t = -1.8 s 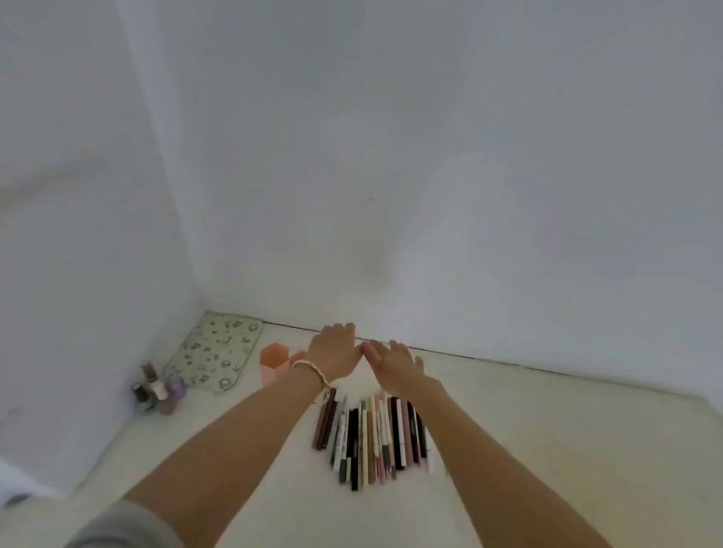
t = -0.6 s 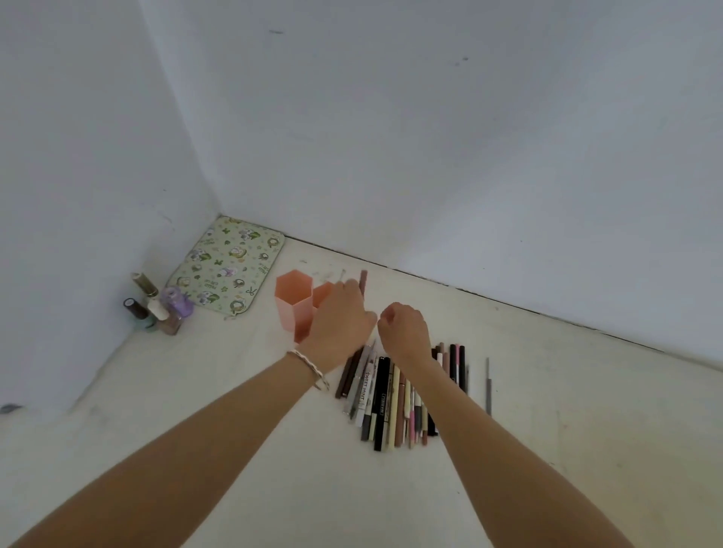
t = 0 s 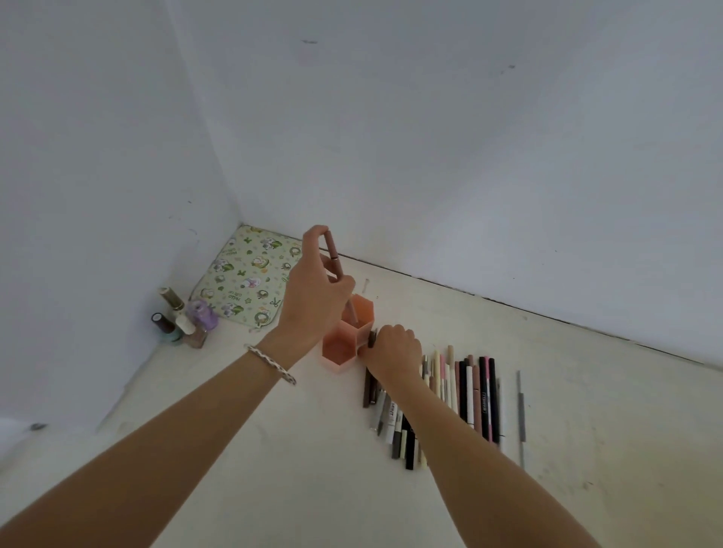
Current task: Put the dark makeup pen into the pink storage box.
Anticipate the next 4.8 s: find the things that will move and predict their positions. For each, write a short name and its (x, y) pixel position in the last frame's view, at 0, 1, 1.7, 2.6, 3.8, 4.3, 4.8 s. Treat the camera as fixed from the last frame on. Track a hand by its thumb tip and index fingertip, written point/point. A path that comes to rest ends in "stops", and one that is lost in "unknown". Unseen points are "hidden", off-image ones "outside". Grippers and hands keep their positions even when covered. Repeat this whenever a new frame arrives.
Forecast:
rose-brown makeup pen: (341, 277) hidden (322, 292) (322, 292) (322, 292) (322, 292) hidden
dark brown makeup pen: (368, 371) (345, 277) (328, 307) hidden hidden hidden hidden
dark brown makeup pen: (374, 388) (374, 388) (383, 365) (372, 292) hidden (311, 308) hidden
silver makeup pen: (377, 409) (377, 409) (377, 409) (377, 409) (377, 409) (382, 367) (388, 313)
left hand: (346, 277)/(331, 229) (280, 268)/(282, 250) (384, 359)/(387, 354) (382, 299)/(364, 230) (353, 293)/(363, 287) (389, 372)/(383, 348) (386, 292)/(385, 256)
right hand: (371, 339)/(381, 351) (352, 259)/(366, 243) (453, 312)/(449, 295) (404, 348)/(401, 350) (392, 284)/(385, 268) (459, 328)/(448, 318) (396, 365)/(400, 364)

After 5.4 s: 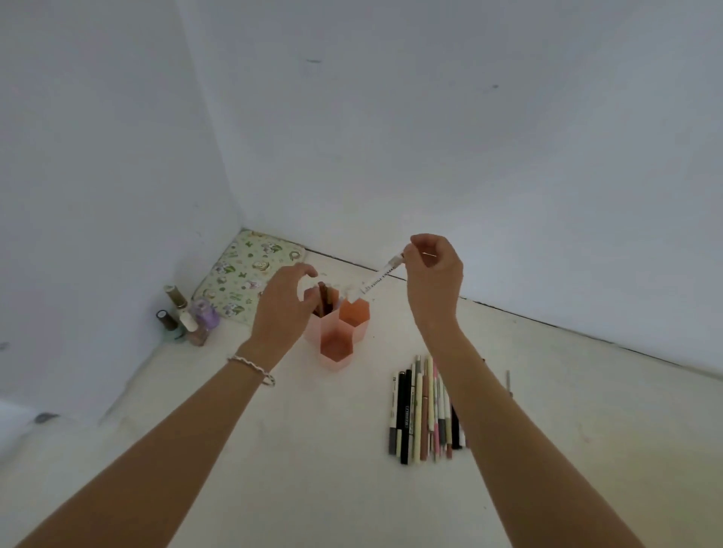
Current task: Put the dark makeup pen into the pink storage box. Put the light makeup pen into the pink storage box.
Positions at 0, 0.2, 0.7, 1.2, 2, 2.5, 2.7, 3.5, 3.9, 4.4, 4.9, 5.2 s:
white printed makeup pen: (382, 272) (347, 279) (322, 299) (322, 299) hidden hidden hidden hidden hidden hidden hidden hidden
white makeup pen with gray cap: (393, 414) (393, 414) (393, 414) (369, 365) (317, 259) hidden hidden hidden hidden hidden hidden hidden
black makeup pen with gold cap: (400, 414) (400, 414) (400, 414) (400, 414) (411, 338) (372, 270) (343, 286) (331, 301) (331, 301) (331, 301) hidden hidden
black makeup pen: (407, 417) (407, 417) (407, 417) (407, 417) (407, 417) (407, 417) (407, 417) (400, 416) (407, 349) (400, 327) (311, 273) (325, 300)
ivory makeup pen: (412, 414) (412, 414) (412, 414) (412, 414) (412, 414) (412, 414) (412, 414) (412, 414) (412, 414) (411, 418) (413, 261) (378, 268)
left hand: (311, 285)/(314, 272) (270, 263)/(277, 241) (384, 332)/(391, 328) (396, 387)/(384, 372) (311, 244)/(302, 217) (283, 258)/(287, 245) (274, 246)/(282, 225) (402, 390)/(396, 372) (402, 322)/(403, 289) (397, 303)/(399, 268) (303, 257)/(296, 225) (315, 283)/(314, 267)
right hand: (414, 249)/(411, 243) (371, 258)/(370, 248) (431, 298)/(425, 274) (468, 347)/(458, 335) (409, 314)/(411, 316) (386, 259)/(396, 243) (346, 282)/(346, 270) (484, 353)/(474, 335) (415, 366)/(418, 378) (409, 364)/(410, 373) (444, 235)/(450, 219) (404, 245)/(410, 233)

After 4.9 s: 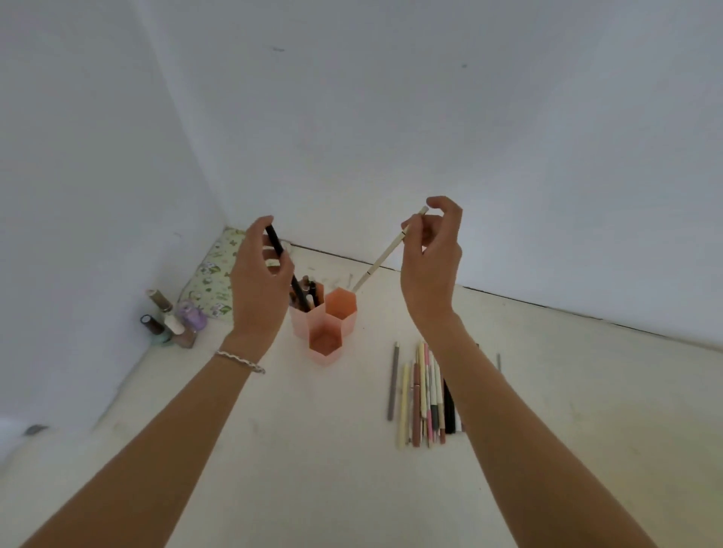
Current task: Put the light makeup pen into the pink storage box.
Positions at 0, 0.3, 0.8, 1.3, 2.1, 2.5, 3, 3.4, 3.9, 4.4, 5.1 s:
black makeup pen: (288, 268) (306, 294) (306, 294) (306, 294) hidden hidden hidden hidden hidden hidden hidden
ivory makeup pen: (390, 250) (355, 259) hidden hidden hidden hidden hidden hidden hidden hidden hidden
gray makeup pen: (393, 382) (393, 382) (393, 382) (404, 384) (389, 319) (298, 281) hidden hidden hidden hidden hidden
pale yellow makeup pen: (403, 406) (403, 406) (403, 406) (403, 406) (411, 375) (392, 274) (324, 275) hidden hidden hidden hidden
dusty pink makeup pen: (416, 406) (416, 406) (416, 406) (416, 406) (416, 406) (416, 406) (416, 406) (416, 406) (418, 403) (407, 320) (302, 269)
cream makeup pen: (423, 381) (423, 381) (423, 381) (423, 381) (423, 381) (423, 381) (423, 381) (423, 381) (423, 381) (415, 340) (403, 267)
left hand: (283, 252)/(272, 220) (297, 278)/(296, 262) (310, 268)/(317, 250) (392, 374)/(388, 360) (363, 273)/(357, 235) (291, 261)/(287, 233) (245, 240)/(252, 218) (378, 310)/(382, 302) (412, 379)/(406, 377) (400, 294)/(392, 262) (298, 265)/(298, 240)
right hand: (421, 221)/(426, 205) (382, 234)/(387, 222) (353, 283)/(349, 270) (467, 326)/(456, 314) (400, 342)/(406, 352) (406, 258)/(418, 235) (334, 270)/(336, 254) (426, 284)/(422, 263) (501, 350)/(495, 328) (422, 364)/(422, 350) (407, 265)/(429, 232)

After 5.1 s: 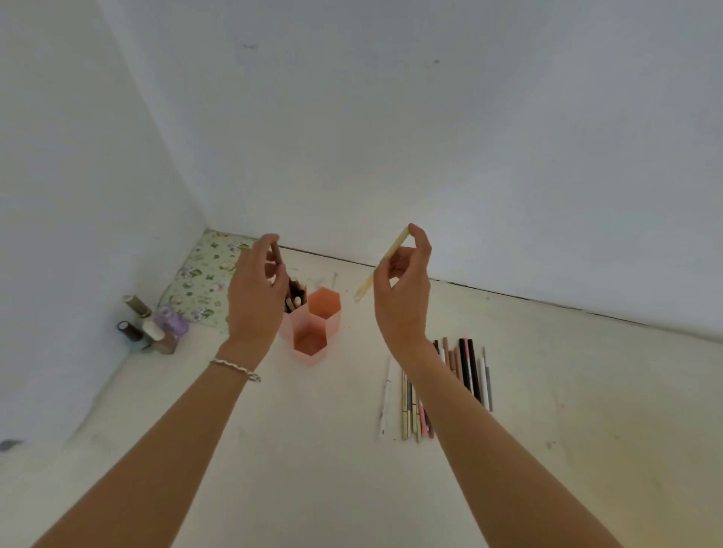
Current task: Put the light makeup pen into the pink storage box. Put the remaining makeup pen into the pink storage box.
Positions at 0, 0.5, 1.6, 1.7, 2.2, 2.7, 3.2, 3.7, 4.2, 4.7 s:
cream makeup pen: (383, 263) (304, 264) (286, 291) (286, 291) (286, 291) hidden hidden hidden hidden hidden
slim white makeup pen: (384, 398) (384, 398) (393, 336) (391, 319) (388, 310) (260, 250) hidden hidden hidden hidden
slim gold makeup pen: (404, 404) (404, 404) (404, 404) (404, 404) (396, 350) (383, 267) (319, 252) hidden hidden hidden
slim silver pencil with gray grip: (410, 401) (410, 401) (410, 401) (410, 401) (410, 401) (410, 401) (410, 401) (410, 401) (407, 365) (404, 326)
left hand: (279, 266)/(278, 240) (204, 226)/(219, 215) (394, 339)/(386, 293) (391, 326)/(381, 275) (388, 314)/(378, 262) (261, 243)/(236, 202) (216, 249)/(225, 235) (335, 281)/(343, 270) (407, 374)/(403, 370) (397, 312)/(385, 286)
right hand: (388, 262)/(409, 228) (311, 264)/(320, 233) (419, 356)/(417, 364) (406, 363)/(408, 368) (404, 369)/(398, 349) (393, 254)/(414, 219) (336, 249)/(355, 215) (390, 281)/(386, 255) (489, 334)/(478, 311) (434, 348)/(425, 349)

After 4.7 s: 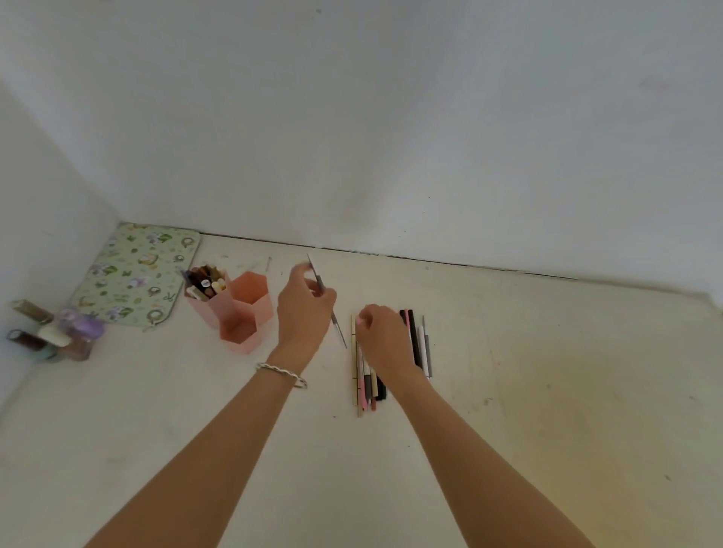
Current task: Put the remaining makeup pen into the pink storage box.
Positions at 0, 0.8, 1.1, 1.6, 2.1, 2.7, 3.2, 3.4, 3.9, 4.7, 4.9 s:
slim silver pencil with gray grip: (328, 302) (310, 282) (287, 266) (149, 247) hidden hidden hidden hidden hidden hidden hidden
slim gold makeup pen: (354, 356) (349, 330) (342, 308) (278, 226) (199, 252) hidden hidden hidden hidden hidden hidden
slim gold makeup pen: (359, 384) (359, 384) (359, 384) (359, 384) (359, 384) (359, 384) (359, 365) (366, 310) (358, 302) (147, 237) hidden
slim silver pencil with gray grip: (428, 353) (428, 353) (428, 353) (428, 353) (428, 353) (428, 353) (428, 353) (428, 353) (439, 329) (255, 232) (232, 229)
left hand: (326, 290)/(313, 264) (313, 273)/(298, 228) (286, 246)/(272, 211) (165, 243)/(147, 216) (90, 236)/(100, 214) (350, 340)/(351, 331) (353, 349)/(357, 353) (366, 310)/(357, 288) (355, 291)/(345, 244) (160, 231)/(139, 195) (170, 256)/(171, 244)
right hand: (369, 322)/(362, 324) (354, 339)/(355, 325) (343, 307)/(354, 268) (288, 227)/(314, 175) (210, 263)/(202, 224) (393, 281)/(385, 255) (456, 313)/(451, 289) (471, 318)/(466, 304) (437, 327)/(437, 321) (277, 222)/(292, 182) (260, 220)/(274, 179)

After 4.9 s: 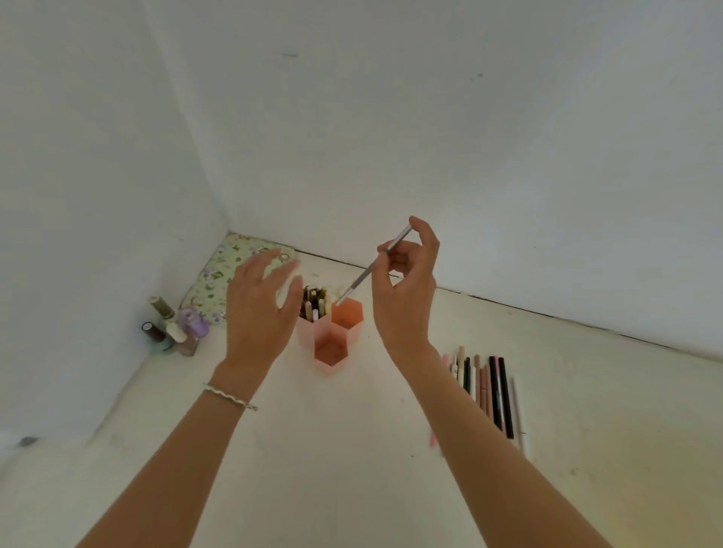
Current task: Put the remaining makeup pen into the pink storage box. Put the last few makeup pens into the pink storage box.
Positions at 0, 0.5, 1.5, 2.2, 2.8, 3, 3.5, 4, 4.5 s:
slim pink makeup pen: (438, 401) (438, 401) (463, 348) (347, 293) (345, 286) (345, 286) (345, 286) (345, 286) hidden
white makeup pen: (519, 416) (519, 416) (519, 416) (475, 272) (359, 303) (359, 303) (360, 303) (360, 303) hidden
white makeup pen with gray cap: (452, 404) (452, 404) (452, 404) hidden hidden hidden (450, 406) (456, 340) (394, 273)
black makeup pen: (506, 398) (506, 398) (506, 398) (506, 398) (506, 398) (506, 398) (506, 398) (520, 407) (532, 340)
left hand: (293, 277)/(292, 265) (284, 266)/(286, 241) (463, 352)/(451, 284) (339, 269)/(349, 234) (335, 235)/(339, 205) (393, 283)/(397, 272) (457, 393)/(445, 389) (455, 326)/(447, 289) (391, 248)/(392, 224)
right hand: (386, 256)/(409, 221) (344, 306)/(329, 287) (546, 408)/(543, 388) (477, 276)/(506, 240) (366, 300)/(364, 273) (429, 301)/(428, 265) (557, 362)/(553, 333) (532, 386)/(531, 372) (529, 342)/(537, 331)

